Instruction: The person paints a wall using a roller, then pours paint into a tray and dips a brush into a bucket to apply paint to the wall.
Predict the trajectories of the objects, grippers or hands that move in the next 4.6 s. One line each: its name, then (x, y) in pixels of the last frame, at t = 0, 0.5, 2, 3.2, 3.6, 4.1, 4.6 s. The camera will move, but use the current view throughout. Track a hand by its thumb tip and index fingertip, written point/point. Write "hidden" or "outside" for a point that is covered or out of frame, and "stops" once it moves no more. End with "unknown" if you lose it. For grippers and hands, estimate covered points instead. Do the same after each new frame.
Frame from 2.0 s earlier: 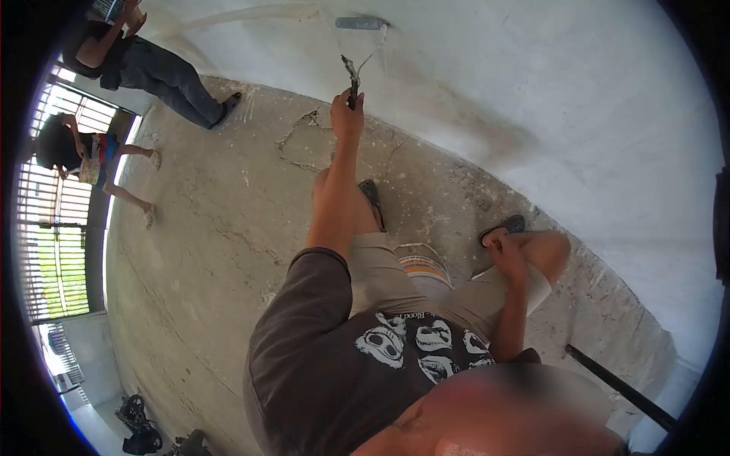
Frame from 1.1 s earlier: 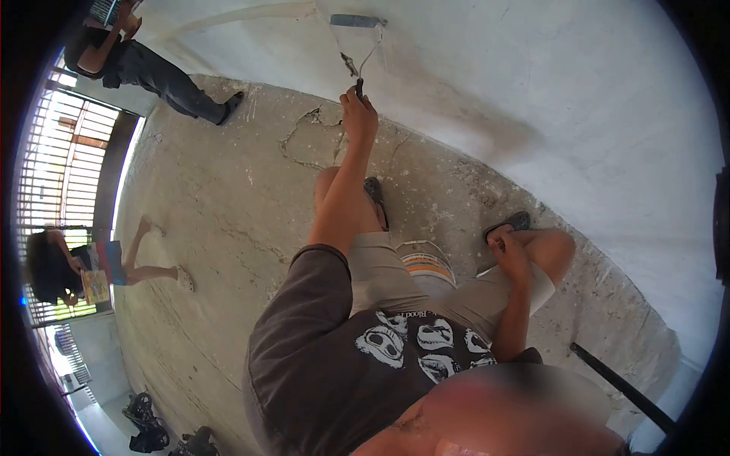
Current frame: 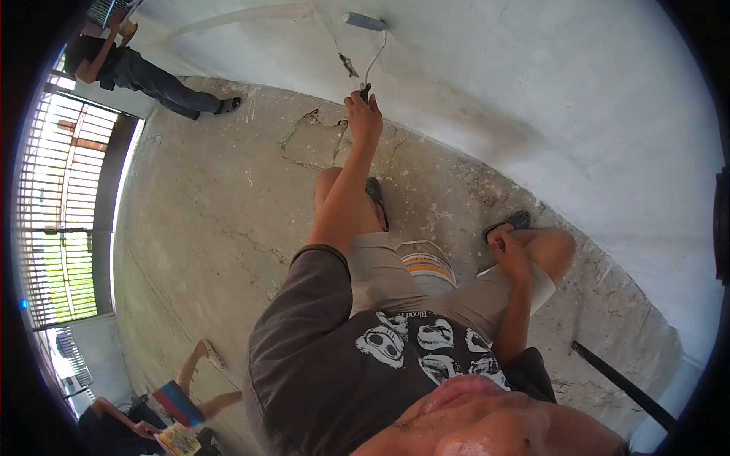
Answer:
small paint roller with black handle: (374, 57) (375, 56) (367, 47) (510, 306) (526, 291) (518, 294) (490, 308)
left hand: (373, 97)/(361, 97) (370, 94)/(359, 95) (373, 92)/(364, 91) (487, 235)/(477, 230) (482, 245)/(475, 241) (476, 245)/(468, 240) (474, 248)/(466, 243)
right hand: (493, 243)/(500, 236) (492, 243)/(498, 239) (495, 243)/(503, 231) (498, 310)/(496, 312) (510, 294)/(505, 297) (501, 301)/(496, 305) (466, 319)/(461, 324)

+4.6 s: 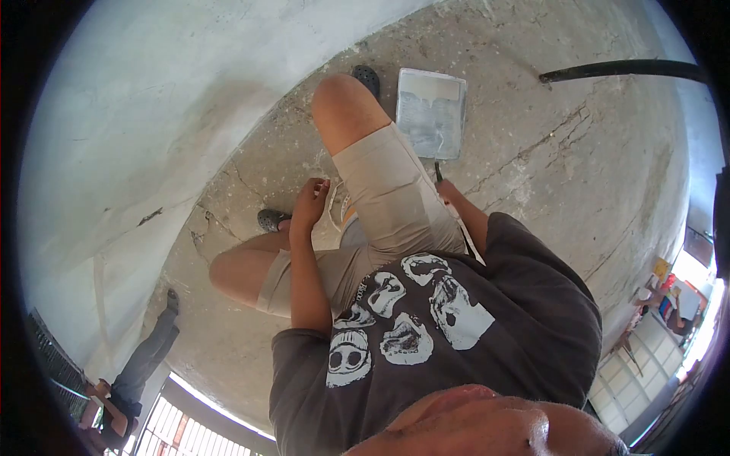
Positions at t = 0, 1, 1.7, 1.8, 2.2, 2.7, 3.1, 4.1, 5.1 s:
small paint roller with black handle: (437, 154) hidden (197, 217) (193, 242) (131, 319) (101, 280) (93, 264) (111, 255) (148, 233)
left hand: (326, 183)/(323, 184) (308, 176)/(306, 173) (261, 221)/(258, 205) (234, 241)/(237, 232) (157, 307)/(163, 304) (128, 281)/(132, 278) (122, 268)/(128, 269) (136, 260)/(141, 261) (171, 247)/(174, 250)
right hand: (433, 186)/(436, 192) (455, 155)/(456, 163) (278, 253)/(258, 233) (283, 257)/(265, 239) (332, 163)/(322, 139) (323, 150)/(320, 134) (330, 136)/(327, 123) (267, 194)/(263, 183) (250, 221)/(245, 209)

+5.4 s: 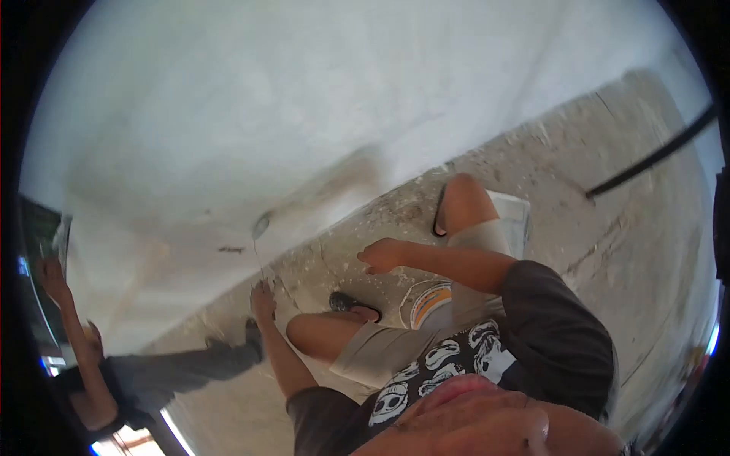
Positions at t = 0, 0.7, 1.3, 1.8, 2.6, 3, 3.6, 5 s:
small paint roller with black handle: (260, 249) (510, 201) (519, 239) (532, 214) (521, 412) outside outside outside
left hand: (266, 284)/(264, 283) (466, 281)/(444, 237) (381, 251)/(377, 245) (305, 280)/(306, 281) (347, 108)/(343, 128) unknown
right hand: (370, 272)/(367, 259) (492, 243)/(486, 245) (516, 252)/(519, 259) (528, 241)/(530, 249) (478, 452)/outside outside outside outside

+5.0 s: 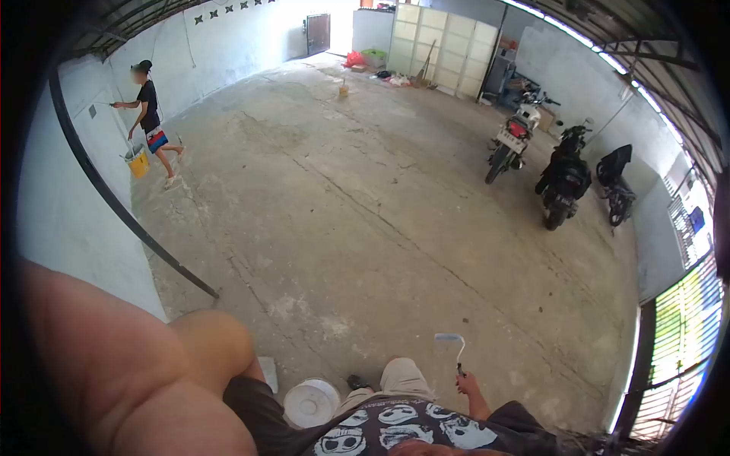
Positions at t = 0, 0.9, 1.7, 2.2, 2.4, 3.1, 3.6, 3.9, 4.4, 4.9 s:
small paint roller with black handle: (457, 351) (417, 238) (403, 176) (337, 76) (308, 97) (307, 96) (319, 60) (314, 63) (314, 63) (327, 68)
right hand: (459, 373)/(459, 378) (425, 255)/(429, 260) (402, 186)/(404, 192) (363, 83)/(363, 89) (379, 96)/(384, 100) (390, 107)/(389, 111) (376, 82)/(378, 83) (362, 62)/(364, 64) (368, 71)/(370, 72) (352, 74)/(355, 76)

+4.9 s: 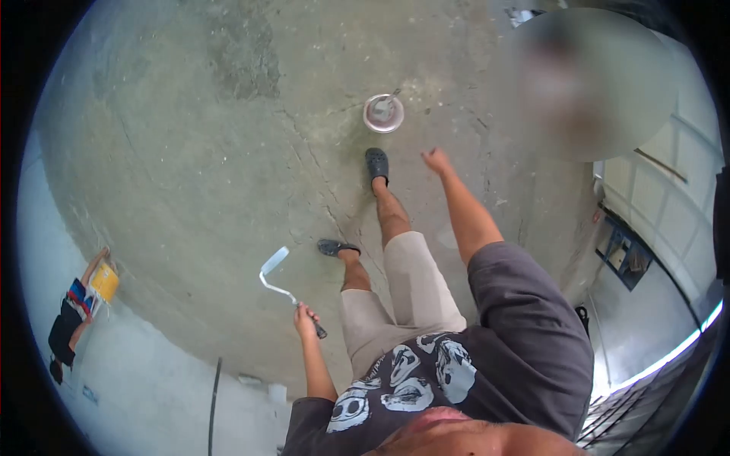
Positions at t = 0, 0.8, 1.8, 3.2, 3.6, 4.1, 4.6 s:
small paint roller with black handle: (285, 291) (313, 260) (323, 309) (279, 321) (250, 349) (251, 356) (245, 365)
small bucket with pink interior: (383, 114) (375, 118) (389, 119) (194, 228) (197, 258) (184, 310) (189, 326)
paintbrush: (389, 101) (381, 104) (396, 126) (190, 228) (194, 260) (179, 315) (185, 329)
left hand: (300, 303)/(306, 309) (328, 274)/(332, 279) (340, 310)/(348, 310) (277, 317)/(279, 316) (251, 346)/(253, 343) (249, 352)/(255, 350) (244, 362)/(246, 360)
right hand: (420, 153)/(430, 156) (380, 102)/(388, 102) (399, 119)/(404, 117) (187, 233)/(192, 221) (190, 263)/(199, 256) (178, 319)/(175, 309) (181, 332)/(181, 324)

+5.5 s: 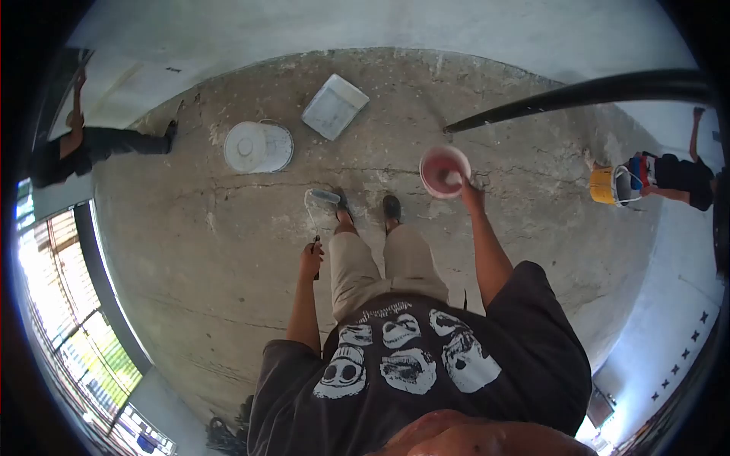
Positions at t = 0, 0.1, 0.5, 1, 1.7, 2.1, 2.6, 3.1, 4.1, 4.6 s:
small paint roller with black handle: (316, 222) (315, 198) (313, 140) (315, 129) (321, 119) stops
small bucket with pink interior: (445, 172) (428, 144) (383, 123) (390, 107) stops
paintbrush: (461, 180) (446, 153) (395, 127) (402, 110) stops
left hand: (317, 242)/(320, 247) (314, 221)/(312, 227) (312, 151)/(307, 160) (309, 130)/(311, 140) (319, 125)/(315, 129) (322, 128)/(316, 127) (310, 117)/(317, 129) stops
right hand: (458, 189)/(463, 175) (440, 164)/(446, 154) (394, 125)/(398, 129) (403, 107)/(405, 115) stops

